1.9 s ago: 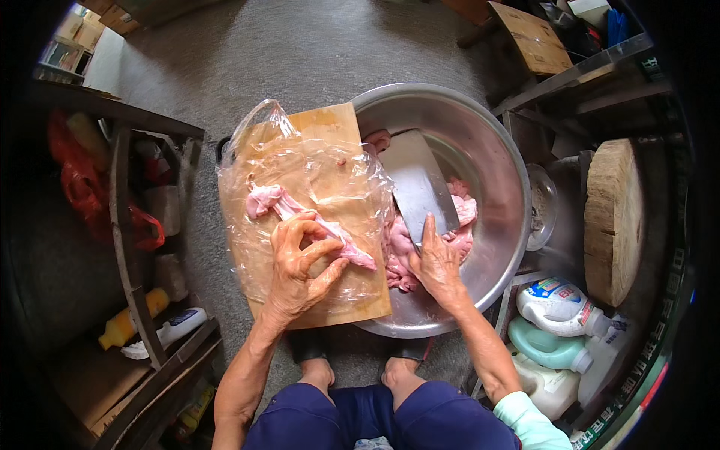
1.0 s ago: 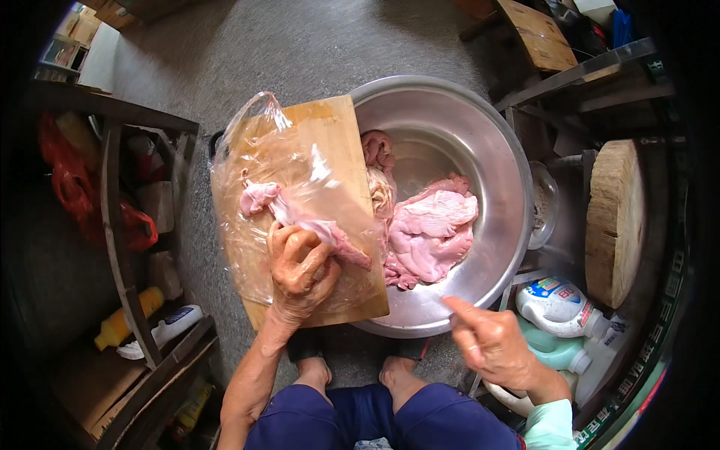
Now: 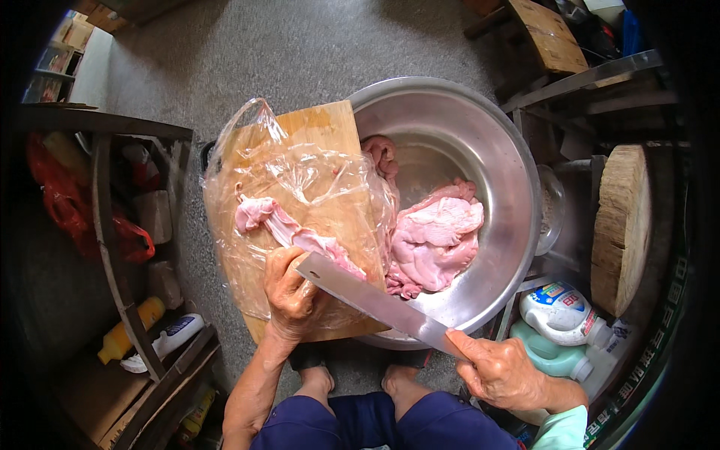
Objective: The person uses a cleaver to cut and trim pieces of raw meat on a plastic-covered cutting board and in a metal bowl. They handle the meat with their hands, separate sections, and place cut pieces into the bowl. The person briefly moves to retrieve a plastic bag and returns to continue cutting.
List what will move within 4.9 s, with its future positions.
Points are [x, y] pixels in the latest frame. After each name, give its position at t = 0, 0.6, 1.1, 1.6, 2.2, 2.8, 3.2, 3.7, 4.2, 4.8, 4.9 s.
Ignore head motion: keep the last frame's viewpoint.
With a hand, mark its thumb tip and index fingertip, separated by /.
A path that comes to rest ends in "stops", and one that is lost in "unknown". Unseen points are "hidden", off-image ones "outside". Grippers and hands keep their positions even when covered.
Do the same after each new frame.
steel cleaver: [382, 305] [372, 301] [353, 285] [362, 293] [364, 291] [380, 308] [379, 309] [376, 310] [359, 301] [357, 294] [338, 283]
left hand: [329, 284]/[323, 268] [325, 283]/[323, 264] [324, 274]/[323, 258] [331, 278]/[329, 260] [317, 273]/[315, 258] [338, 304]/[338, 281] [338, 306]/[336, 284] [333, 306]/[341, 284] [337, 299]/[340, 279] [336, 292]/[333, 272] [332, 293]/[331, 273]
right hand: [456, 372]/[454, 330] [446, 372]/[453, 354] [424, 358]/[431, 343] [425, 366]/[430, 353] [422, 353]/[424, 344] [445, 374]/[441, 355] [454, 375]/[448, 348] [454, 373]/[447, 345] [433, 368]/[442, 349] [430, 359]/[440, 345] [416, 354]/[428, 339]

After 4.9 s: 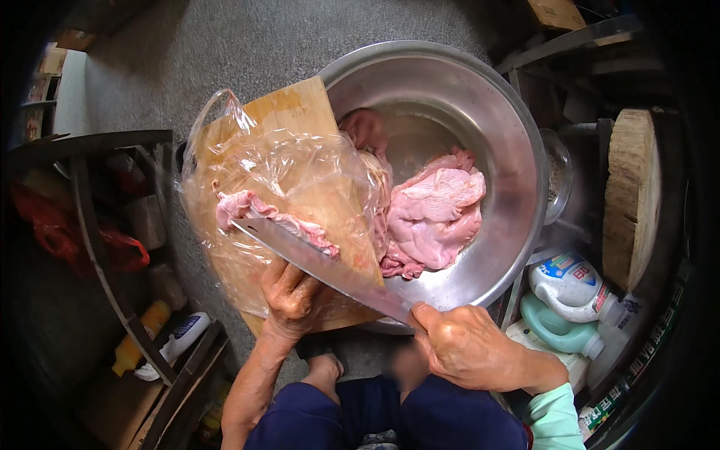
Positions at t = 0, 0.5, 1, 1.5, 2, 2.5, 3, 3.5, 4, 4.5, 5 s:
steel cleaver: [332, 272] [331, 280] [343, 278] [354, 297] [348, 295] [366, 299] [374, 296] [376, 294] [377, 314] [362, 306] [376, 307]
strip of raw pink meat: [277, 218] [273, 221] [279, 220] [281, 226] [282, 226] [283, 228] [285, 235] stops
left hand: [328, 281]/[324, 262] [322, 274]/[315, 256] [312, 283]/[310, 265] [313, 267]/[297, 254] [309, 265]/[297, 253] [310, 262]/[297, 249] [321, 286]/[318, 266] [328, 289]/[320, 273] [334, 289]/[322, 276] [331, 290]/[319, 273] [331, 281]/[317, 265]
right hand: [419, 344]/[431, 327] [421, 349]/[429, 333] [424, 347]/[437, 337] [435, 364]/[440, 349] [427, 364]/[440, 351] [443, 362]/[453, 352] [442, 356]/[444, 355] [442, 355]/[445, 355] [458, 379]/[461, 343] [446, 368]/[453, 344] [451, 369]/[461, 354]

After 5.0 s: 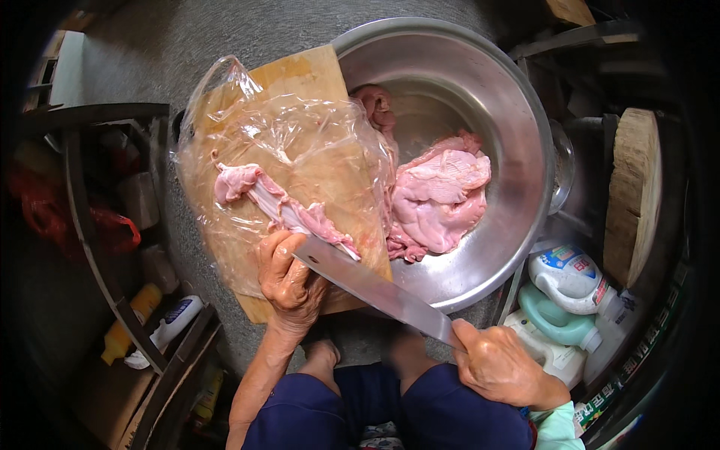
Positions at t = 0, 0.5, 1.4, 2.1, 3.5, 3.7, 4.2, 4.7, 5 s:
steel cleaver: [378, 290] [383, 293] [449, 165] [521, 178] stops
strip of raw pink meat: [285, 209] [289, 212] [291, 213] [413, 162] [458, 195] [458, 201] [458, 200] [431, 226] [427, 183]
left hand: [330, 263]/[316, 245] [328, 256]/[316, 240] [310, 242]/[322, 224] [392, 168]/[410, 150] [447, 230]/[464, 218] [456, 223]/[468, 215] [442, 220]/[456, 229] [425, 213]/[440, 221] [412, 171]/[424, 159]
right hand: [455, 357]/[466, 342] [456, 354]/[465, 340] [485, 218]/[498, 186] [390, 214]/[370, 161] [472, 182]/[467, 172] [467, 186]/[462, 173] [470, 165]/[466, 160] [455, 111]/[458, 119] [439, 200]/[428, 191]

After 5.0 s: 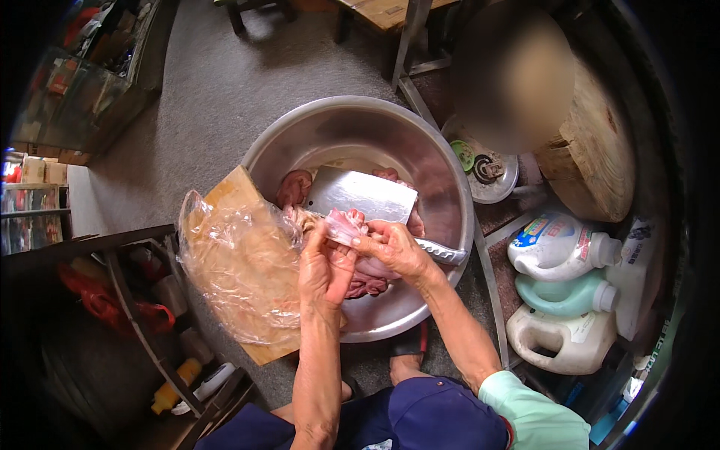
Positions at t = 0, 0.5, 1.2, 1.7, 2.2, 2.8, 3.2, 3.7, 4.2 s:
strip of raw pink meat: [344, 228] [350, 229] [329, 195] [386, 257] [380, 263] [354, 220] [357, 224] [362, 247] [365, 245]
left hand: [327, 225]/[337, 212] [331, 218]/[339, 210] [340, 197]/[345, 199] [371, 188]/[364, 173] [379, 187]/[378, 180] [320, 170]/[306, 187] [354, 228]/[361, 224] [340, 224]/[352, 218] [352, 238]/[356, 217]
right hand: [352, 238]/[354, 234] [365, 241]/[360, 243] [376, 260]/[373, 268] [382, 266]/[373, 274] [379, 280]/[370, 275] [363, 243]/[353, 239] [375, 253]/[367, 245] [386, 273]/[376, 265] [404, 278]/[394, 263]

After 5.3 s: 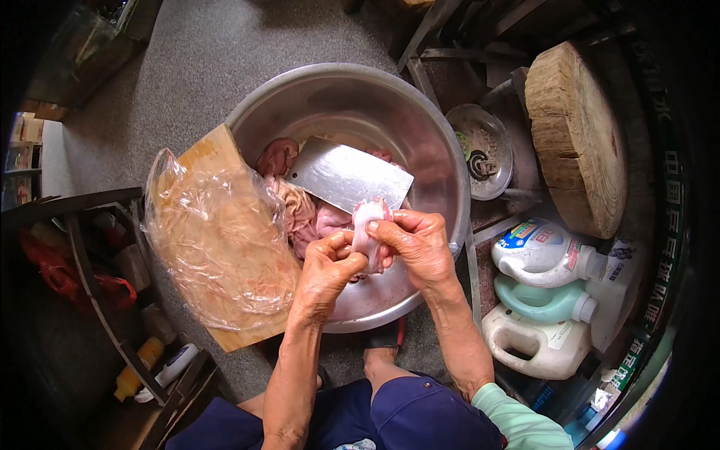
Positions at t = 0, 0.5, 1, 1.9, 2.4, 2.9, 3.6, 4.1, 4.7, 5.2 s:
strip of raw pink meat: [370, 231] [384, 226] [357, 222] [346, 216] [339, 225] [358, 186] [354, 134] [325, 137] hidden hidden
wooden cutting board covered with clear plastic: [219, 238] [219, 238] [219, 238] [219, 238] [219, 238] [219, 238] [219, 238] [217, 242] [227, 226] [501, 309]
left hand: [364, 258]/[372, 241] [362, 273]/[380, 257] [344, 236]/[356, 224] [307, 213]/[313, 232] [319, 208]/[338, 204] [343, 197]/[346, 214] [381, 224]/[366, 210] [182, 281]/[174, 276] [178, 268]/[176, 245] [225, 252]/[262, 201]
right hand: [373, 224]/[368, 228] [403, 173]/[398, 179] [367, 225]/[370, 216] [381, 184]/[366, 181] [334, 171]/[351, 188] [357, 122]/[376, 133] [371, 132]/[374, 134] [280, 219]/[287, 214] [262, 195]/[273, 190] [513, 379]/[514, 376]

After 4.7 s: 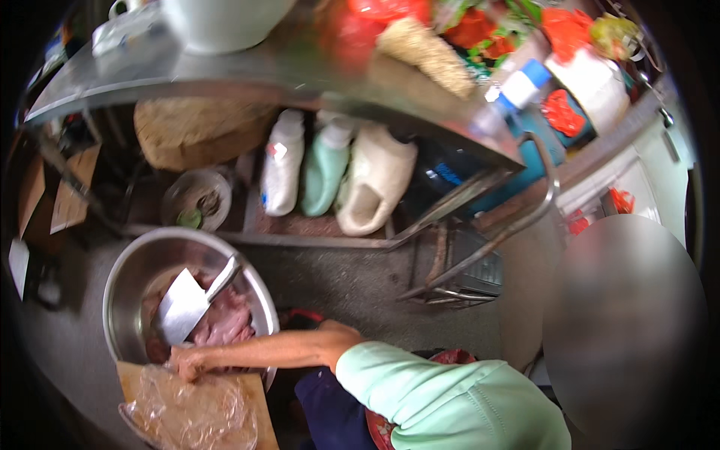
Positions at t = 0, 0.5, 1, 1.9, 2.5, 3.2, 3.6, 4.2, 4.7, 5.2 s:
wooden cutting board covered with clear plastic: [197, 411] [184, 276] [612, 198] [679, 262] [659, 269] [654, 235] [646, 276] [626, 298] [634, 284] [637, 290]
left hand: outside [128, 383]/[121, 360] [507, 168]/[502, 163] [650, 226]/[641, 230] [635, 236]/[630, 243] [634, 223]/[632, 227] [631, 270]/[629, 273] [607, 290]/[605, 290] [615, 281]/[611, 279] [626, 286]/[625, 290]
right hand: [182, 377]/[180, 367] [228, 270]/[252, 260] [591, 217]/[580, 217] [650, 309]/[650, 315] [633, 308]/[631, 308] [640, 268]/[640, 268] [634, 307]/[633, 306] [612, 314]/[611, 315] [618, 300]/[616, 306] [612, 280]/[608, 279]

